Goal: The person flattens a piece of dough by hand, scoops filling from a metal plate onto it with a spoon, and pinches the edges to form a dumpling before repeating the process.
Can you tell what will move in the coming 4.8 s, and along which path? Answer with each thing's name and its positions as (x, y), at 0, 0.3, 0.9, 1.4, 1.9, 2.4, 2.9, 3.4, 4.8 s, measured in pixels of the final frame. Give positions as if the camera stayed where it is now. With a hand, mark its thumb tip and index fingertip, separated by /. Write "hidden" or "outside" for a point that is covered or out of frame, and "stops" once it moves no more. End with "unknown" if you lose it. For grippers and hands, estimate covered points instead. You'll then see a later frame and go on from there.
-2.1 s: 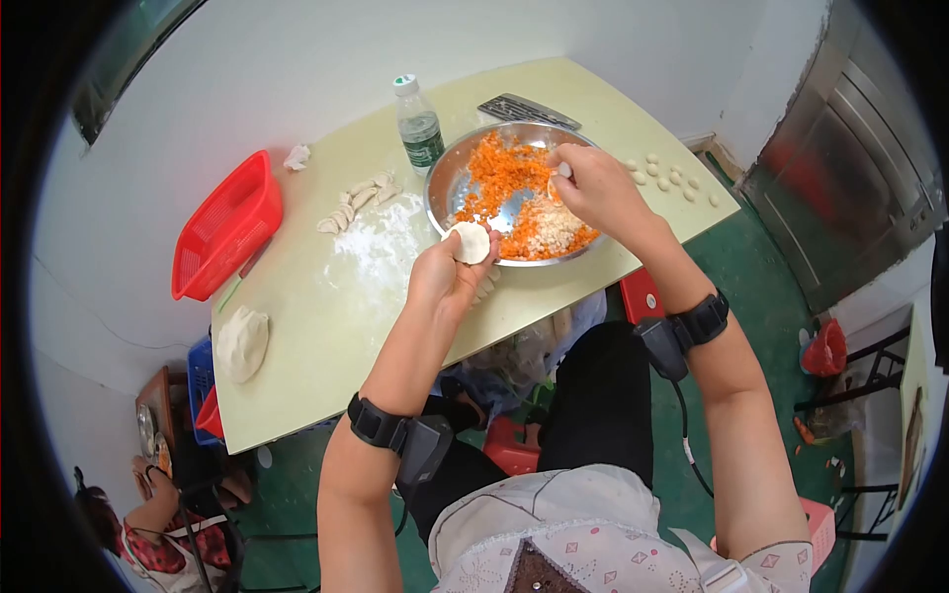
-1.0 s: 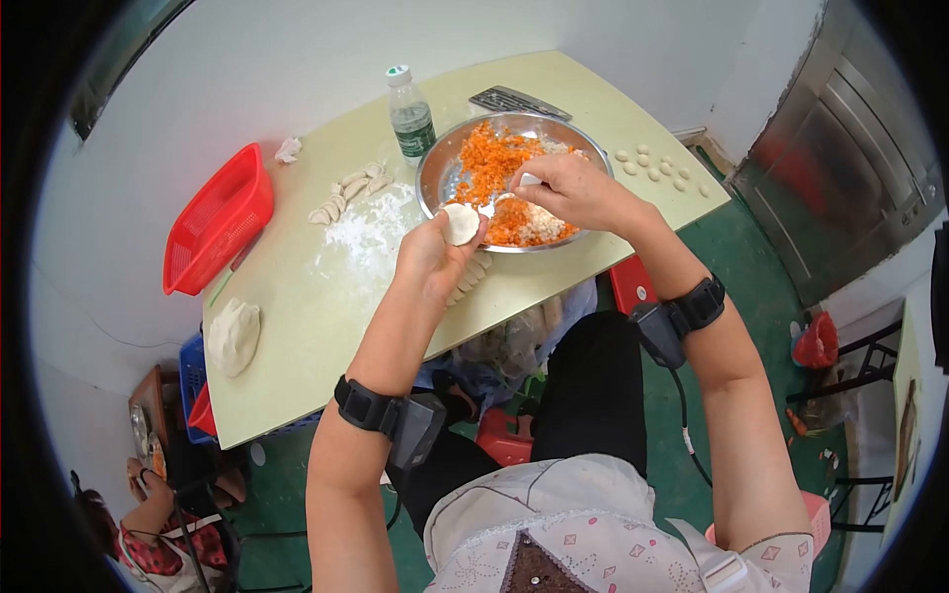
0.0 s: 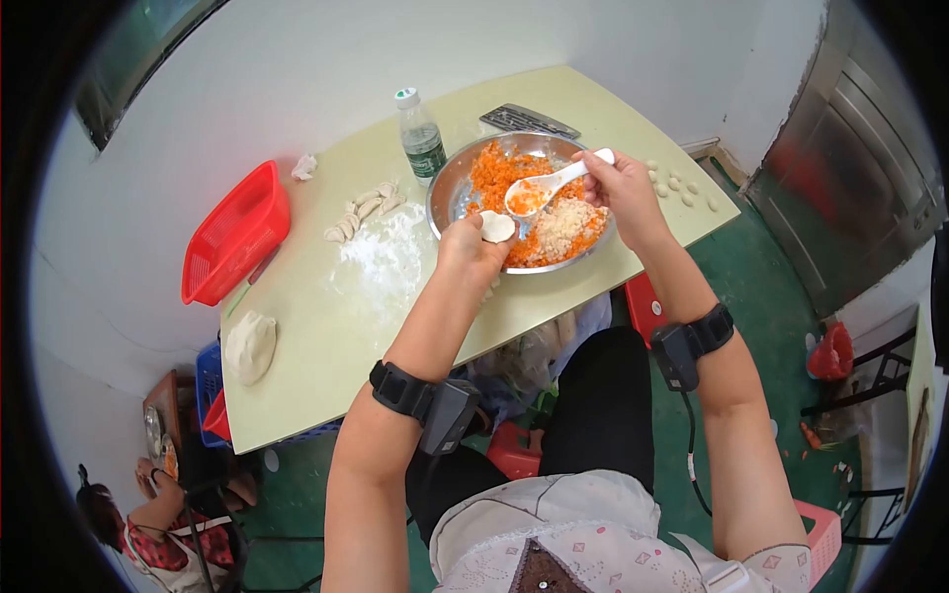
white soup spoon: (552, 182) (528, 204) (555, 198) (548, 213) (562, 188) (528, 217) (535, 207) (550, 200) (554, 236)
left hand: (476, 216)/(489, 212) (483, 213)/(498, 208) (468, 218)/(479, 214) (468, 219)/(482, 215) (481, 218)/(494, 213) (490, 215)/(506, 207) (490, 212)/(505, 207) (498, 213)/(507, 210) (487, 234)/(496, 229)
right hand: (586, 156)/(573, 162) (542, 206)/(540, 203) (565, 191)/(567, 194) (563, 186)/(566, 201) (597, 161)/(589, 171) (542, 221)/(539, 211) (556, 212)/(552, 205) (582, 193)/(574, 189) (580, 228)/(581, 226)

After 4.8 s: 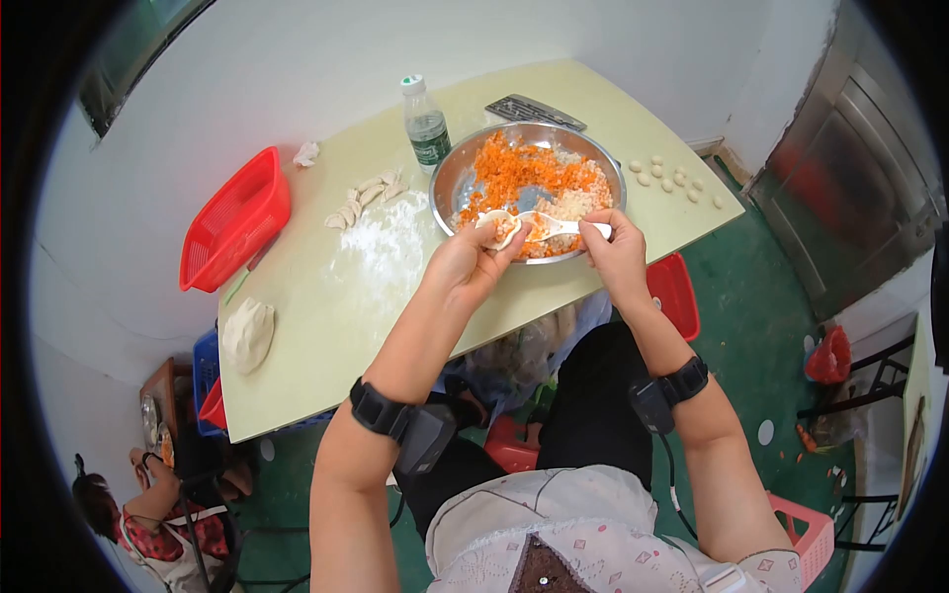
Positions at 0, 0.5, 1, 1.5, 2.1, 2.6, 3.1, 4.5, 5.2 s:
dumpling dough wrapper: (500, 230) (473, 387) (466, 371) (466, 382) (473, 389) (476, 389) (477, 392) stops
left hand: (491, 223)/(500, 218) (463, 379)/(480, 365) (454, 364)/(474, 350) (453, 372)/(473, 361) (465, 379)/(482, 368) (467, 379)/(485, 369) (469, 382)/(487, 372) (470, 388)/(491, 378) (478, 391)/(490, 380)
right hand: (585, 219)/(586, 217) (600, 251)/(610, 233) (531, 273)/(516, 243) (495, 401)/(485, 363) (496, 408)/(492, 378) (498, 410)/(497, 382) (502, 415)/(499, 391) (496, 412)/(495, 400) (494, 413)/(494, 405)

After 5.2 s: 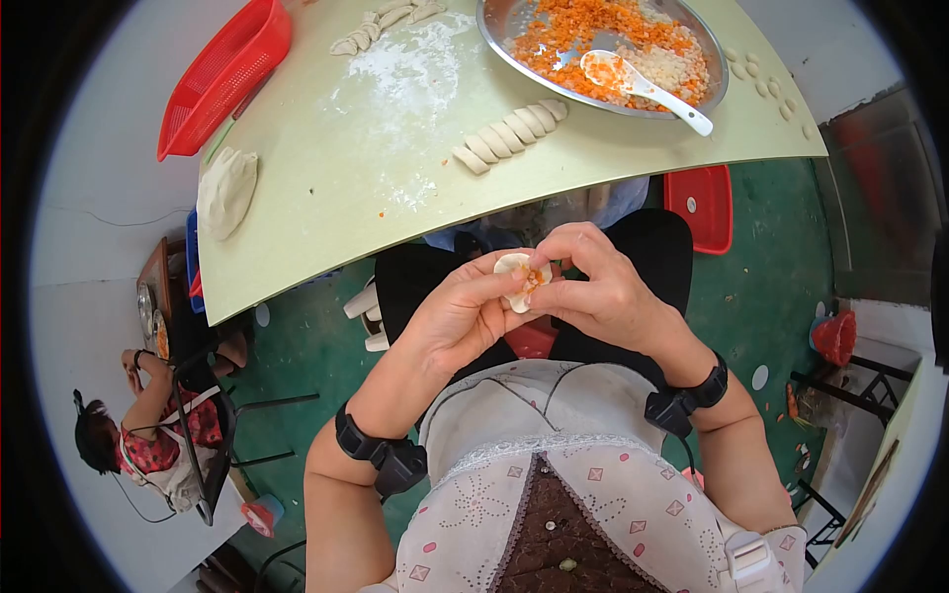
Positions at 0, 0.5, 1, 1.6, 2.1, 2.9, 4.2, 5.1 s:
left hand: (522, 269)/(538, 255) (517, 267)/(540, 254) (518, 273)/(541, 255) (512, 268)/(535, 251) (514, 274)/(539, 257) (496, 277)/(527, 251) (501, 283)/(535, 258) (505, 283)/(535, 251)
right hand: (539, 303)/(544, 294) (542, 278)/(543, 266) (540, 279)/(533, 260) (537, 284)/(528, 257) (532, 289)/(526, 273) (548, 288)/(542, 246) (538, 291)/(533, 272) (549, 288)/(546, 276)

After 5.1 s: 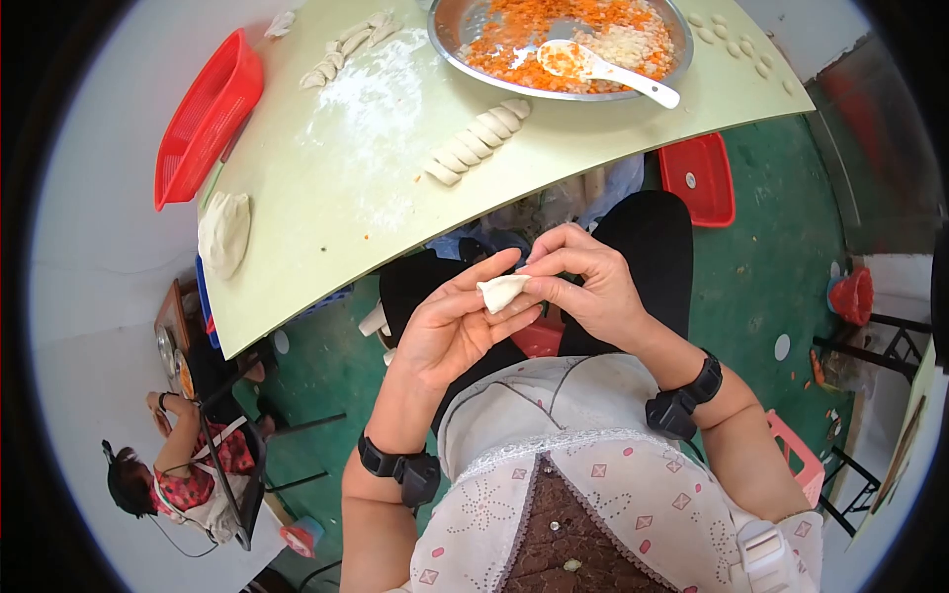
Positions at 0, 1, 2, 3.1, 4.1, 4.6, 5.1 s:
dumpling dough wrapper: (503, 292) (499, 294) (500, 264) (502, 283) (511, 237) (520, 60) (529, 99)
left hand: (484, 289)/(513, 253) (495, 286)/(515, 259) (509, 282)/(506, 248) (518, 294)/(516, 262) (523, 243)/(511, 196) (499, 39)/(523, 45) (500, 83)/(527, 75)
right hand: (529, 288)/(525, 276) (510, 300)/(507, 283) (507, 278)/(500, 246) (507, 285)/(499, 264) (533, 226)/(539, 161) (602, 176)/(593, 156) (558, 102)/(550, 130)

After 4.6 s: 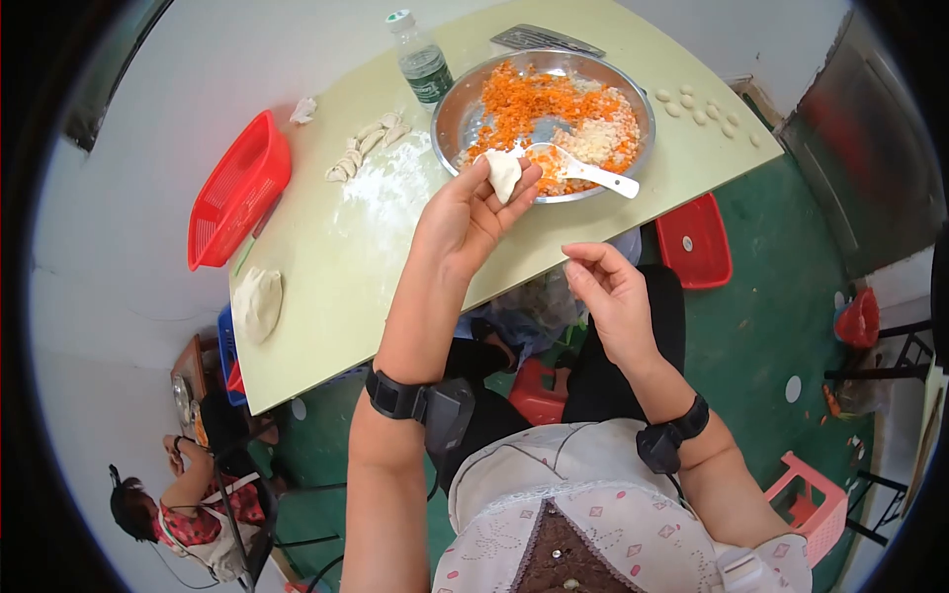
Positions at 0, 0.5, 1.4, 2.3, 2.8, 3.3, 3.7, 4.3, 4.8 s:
dumpling dough wrapper: (503, 173) (508, 212) (463, 323) (465, 312) (466, 316) (468, 318) stops
left hand: (484, 158)/(505, 158) (483, 202)/(506, 189) (439, 317)/(454, 312) (460, 322)/(464, 300) (455, 320)/(468, 304) (463, 324)/(467, 303) (469, 325)/(465, 299) (465, 322)/(470, 302) (472, 327)/(468, 303)
right hand: (570, 268)/(562, 251) (529, 214)/(526, 234) (469, 306)/(484, 320) (481, 313)/(490, 340) (485, 322)/(491, 337) (486, 324)/(496, 337) stops

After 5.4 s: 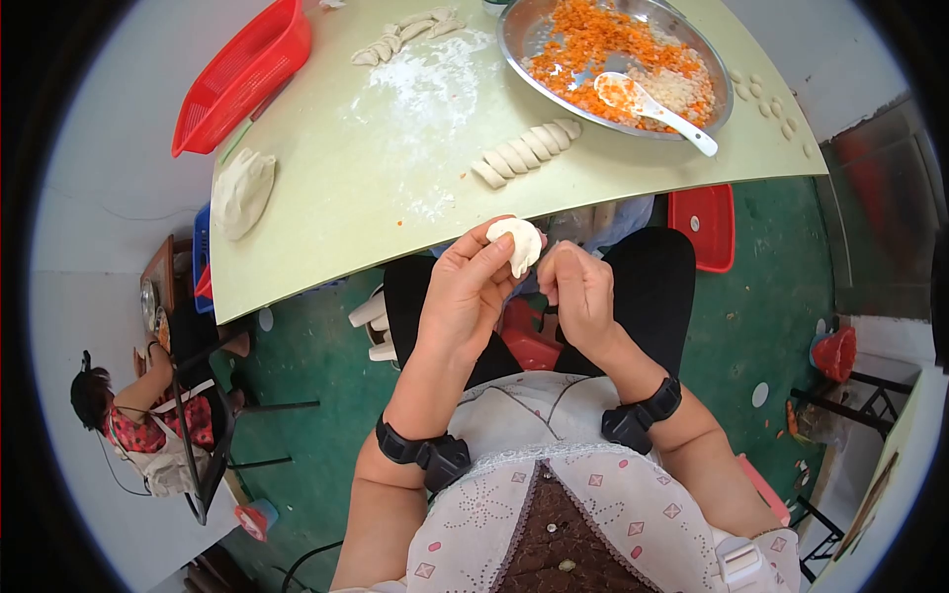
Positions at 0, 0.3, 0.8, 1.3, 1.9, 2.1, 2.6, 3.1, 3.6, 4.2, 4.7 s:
dumpling dough wrapper: (517, 243) (522, 246) (524, 249) (526, 256) (525, 261) (527, 260) (529, 258) (533, 259) (529, 255) (536, 263) (535, 265)
left hand: (504, 237)/(514, 219) (513, 241)/(519, 221) (524, 246)/(523, 218) (518, 246)/(519, 218) (530, 256)/(528, 216) (526, 254)/(524, 216) (528, 256)/(518, 214) (536, 261)/(528, 212) (520, 250)/(514, 211) (536, 261)/(532, 217) (530, 260)/(525, 216)

